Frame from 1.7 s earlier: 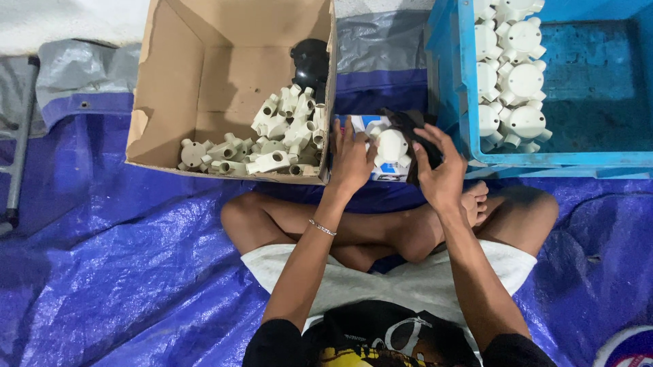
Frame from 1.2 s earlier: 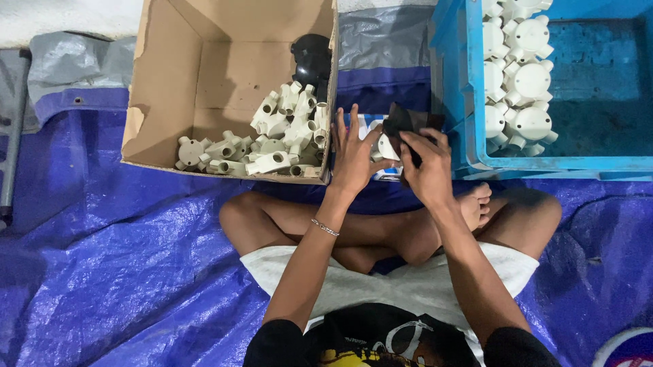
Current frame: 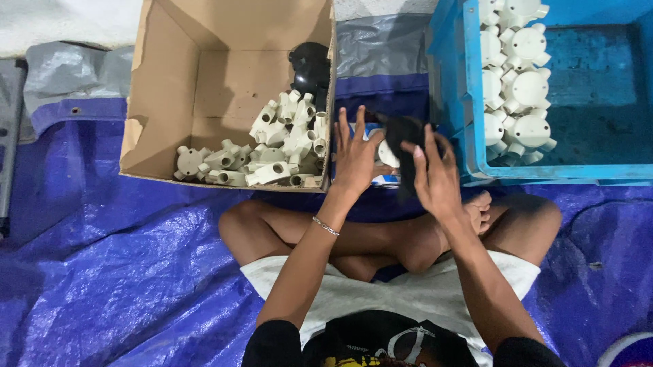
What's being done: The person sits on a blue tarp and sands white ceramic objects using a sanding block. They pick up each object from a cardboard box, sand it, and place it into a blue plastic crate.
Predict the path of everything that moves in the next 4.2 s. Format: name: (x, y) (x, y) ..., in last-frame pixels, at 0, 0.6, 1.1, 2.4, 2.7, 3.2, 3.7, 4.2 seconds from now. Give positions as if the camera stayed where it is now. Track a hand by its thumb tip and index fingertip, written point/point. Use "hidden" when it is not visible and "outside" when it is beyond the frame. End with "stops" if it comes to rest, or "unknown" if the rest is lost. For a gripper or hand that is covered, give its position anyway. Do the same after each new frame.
left hand: (391, 174)/(384, 137) (384, 165)/(382, 136) (375, 165)/(381, 138) (394, 168)/(385, 136) (388, 167)/(384, 137) (392, 169)/(383, 138) (391, 168)/(383, 137) (407, 172)/(385, 124)
right hand: (415, 152)/(423, 125) (396, 164)/(404, 134) (391, 176)/(404, 145) (404, 158)/(428, 125) (405, 166)/(425, 134) (403, 156)/(424, 122) (389, 167)/(409, 134) (413, 163)/(439, 125)

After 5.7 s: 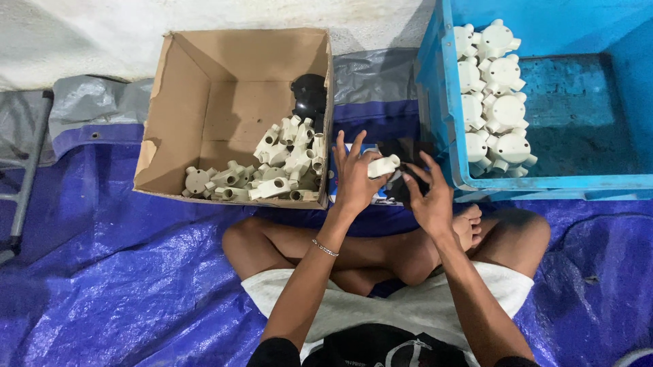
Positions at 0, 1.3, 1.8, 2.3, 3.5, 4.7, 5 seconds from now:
black sandpaper sheet: (405, 173) (399, 156) (396, 157) (401, 162) (396, 156) (387, 149) (398, 152)
right hand: (407, 177)/(420, 150) (395, 150)/(402, 140) (392, 150)/(400, 147) (393, 152)/(404, 153) (382, 160)/(386, 151) (391, 146)/(392, 135) (411, 127)/(413, 129)

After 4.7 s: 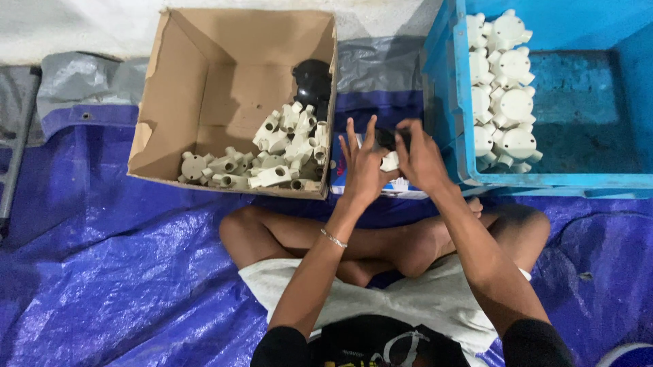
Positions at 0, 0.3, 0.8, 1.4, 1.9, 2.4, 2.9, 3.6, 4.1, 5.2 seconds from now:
white round junction box fitting: (389, 161) (387, 163) (378, 166) (378, 153) (465, 95) (520, 14) (490, 19) (497, 14) hidden (481, 21)
black sandpaper sheet: (393, 140) (403, 144) (398, 144) (416, 163) stops
left hand: (401, 172)/(391, 155) (394, 173)/(380, 151) (377, 188)/(368, 149) (373, 175)/(367, 132) (450, 121)/(453, 67) (499, 28)/outside (476, 15)/(473, 22) (480, 10)/(479, 16) (426, 3)/outside (310, 146)/(296, 118)
right hand: (398, 137)/(399, 125) (418, 118)/(420, 121) (407, 130)/(412, 127) (389, 192)/(394, 132) (474, 121)/(479, 68) (520, 41)/outside (481, 48)/outside (484, 41)/outside (435, 28)/(438, 4) (310, 145)/(291, 117)

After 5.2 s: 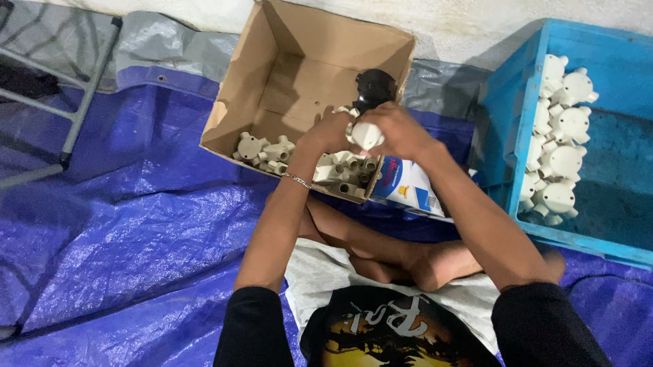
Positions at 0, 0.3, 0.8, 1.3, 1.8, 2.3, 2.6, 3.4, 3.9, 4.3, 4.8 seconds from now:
white round junction box fitting: (366, 135) (413, 163) (423, 178) (422, 181) (419, 182) hidden hidden hidden (417, 182) stops
black sandpaper sheet: (456, 191) (456, 191) (444, 172) (463, 168) (442, 169) (432, 171) (432, 171) (432, 177) (434, 180) (434, 183) (434, 170)
left hand: (366, 155)/(356, 125) (403, 185)/(402, 146) (410, 196)/(410, 162) (416, 199)/(412, 168) (423, 198)/(419, 170) (412, 190)/(417, 171) (414, 184)/(415, 167) (415, 200)/(419, 171) (414, 195)/(421, 169) stops
right hand: (368, 155)/(357, 127) (411, 181)/(412, 128) (437, 199)/(456, 163) (488, 167)/(487, 158) (430, 186)/(430, 175) (424, 201)/(422, 196) (411, 196)/(410, 185) (427, 197)/(429, 190) (431, 186)/(437, 184) (435, 172)/(441, 172) (415, 188)/(419, 187)

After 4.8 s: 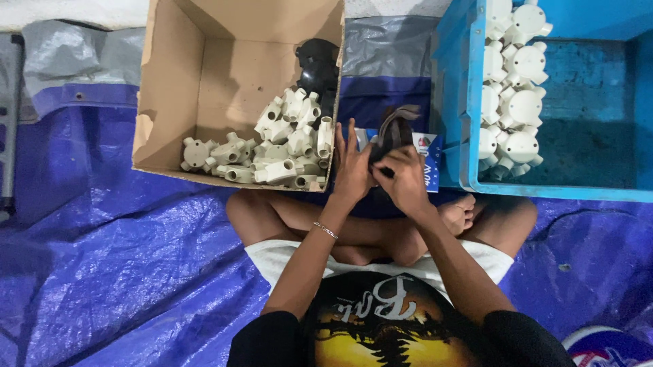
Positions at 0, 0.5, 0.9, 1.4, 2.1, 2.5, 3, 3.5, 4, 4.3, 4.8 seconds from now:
black sandpaper sheet: (392, 143) (394, 152) (393, 153) (390, 145) (390, 146) (391, 145) (392, 154) (406, 167) (411, 167) (408, 167) (397, 161)
left hand: (372, 172)/(376, 146) (374, 175)/(374, 149) (374, 172)/(376, 146) (371, 168)/(373, 147) (374, 171)/(375, 147) (379, 170)/(376, 145) (381, 177)/(375, 141) (381, 185)/(373, 141) (388, 162)/(374, 166) (378, 164)/(356, 148) (382, 178)/(379, 149)
right hand: (373, 168)/(376, 167) (389, 161)/(393, 159) (390, 149)/(394, 149) (377, 157)/(379, 157) (380, 154)/(379, 154) (376, 161)/(378, 161) (384, 169)/(384, 168) (410, 156)/(412, 156) (432, 155)/(430, 155) (426, 157)/(425, 158) (391, 154)/(390, 151)

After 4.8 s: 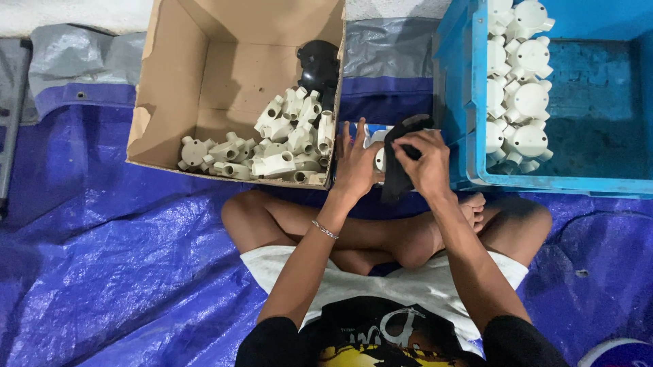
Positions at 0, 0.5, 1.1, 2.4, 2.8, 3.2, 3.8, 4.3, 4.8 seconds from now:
black sandpaper sheet: (401, 153) (396, 146) (397, 149) (396, 146) (399, 150) (414, 161) (395, 169) (395, 174) (402, 169)
left hand: (386, 176)/(382, 145) (381, 179)/(382, 144) (375, 173)/(381, 142) (374, 169)/(378, 142) (380, 177)/(381, 144) (388, 167)/(379, 124) (380, 161)/(386, 147) (380, 153)/(382, 145) (381, 161)/(385, 148)
right hand: (395, 146)/(394, 141) (392, 165)/(396, 150) (390, 156)/(396, 145) (381, 165)/(380, 161) (396, 161)/(394, 158) (421, 154)/(425, 148) (396, 153)/(396, 151) (396, 157)/(398, 151) (394, 141)/(400, 138)

